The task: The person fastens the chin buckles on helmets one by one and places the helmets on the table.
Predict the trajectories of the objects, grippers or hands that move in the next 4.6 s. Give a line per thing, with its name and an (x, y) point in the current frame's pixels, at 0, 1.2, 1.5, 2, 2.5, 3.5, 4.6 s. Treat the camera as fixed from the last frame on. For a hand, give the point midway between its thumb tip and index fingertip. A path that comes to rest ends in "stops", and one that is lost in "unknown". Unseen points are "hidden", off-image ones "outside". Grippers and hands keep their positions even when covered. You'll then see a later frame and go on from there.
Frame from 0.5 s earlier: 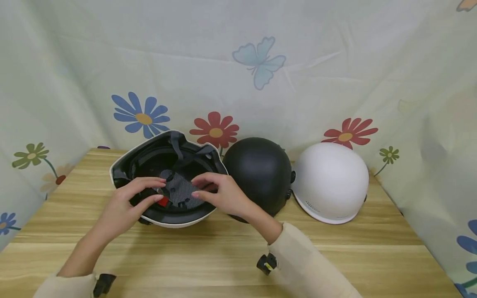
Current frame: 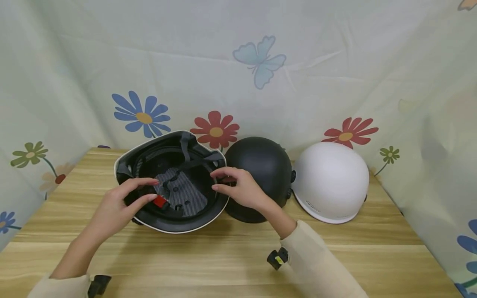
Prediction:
white helmet with black lining: (171, 181) (174, 178) (169, 178) (169, 178) (164, 176) (167, 168) (159, 163)
left hand: (155, 188) (155, 189) (177, 204) (183, 215) (181, 212) (148, 170) (117, 159)
right hand: (209, 181) (218, 191) (214, 190) (214, 190) (217, 185) (219, 186) (218, 189)

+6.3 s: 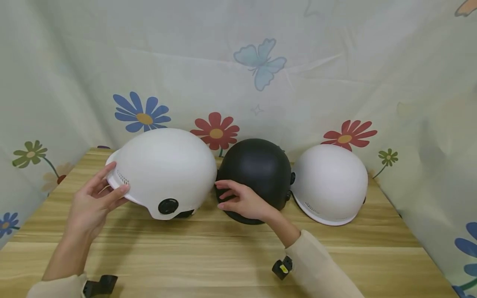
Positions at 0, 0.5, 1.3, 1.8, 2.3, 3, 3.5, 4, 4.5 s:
left hand: (120, 173) (119, 177) (122, 183) (124, 188) (125, 193) stops
right hand: (214, 194) (208, 194) (205, 193) (203, 191) (201, 190) (200, 189) (202, 190) (220, 198) (242, 203)

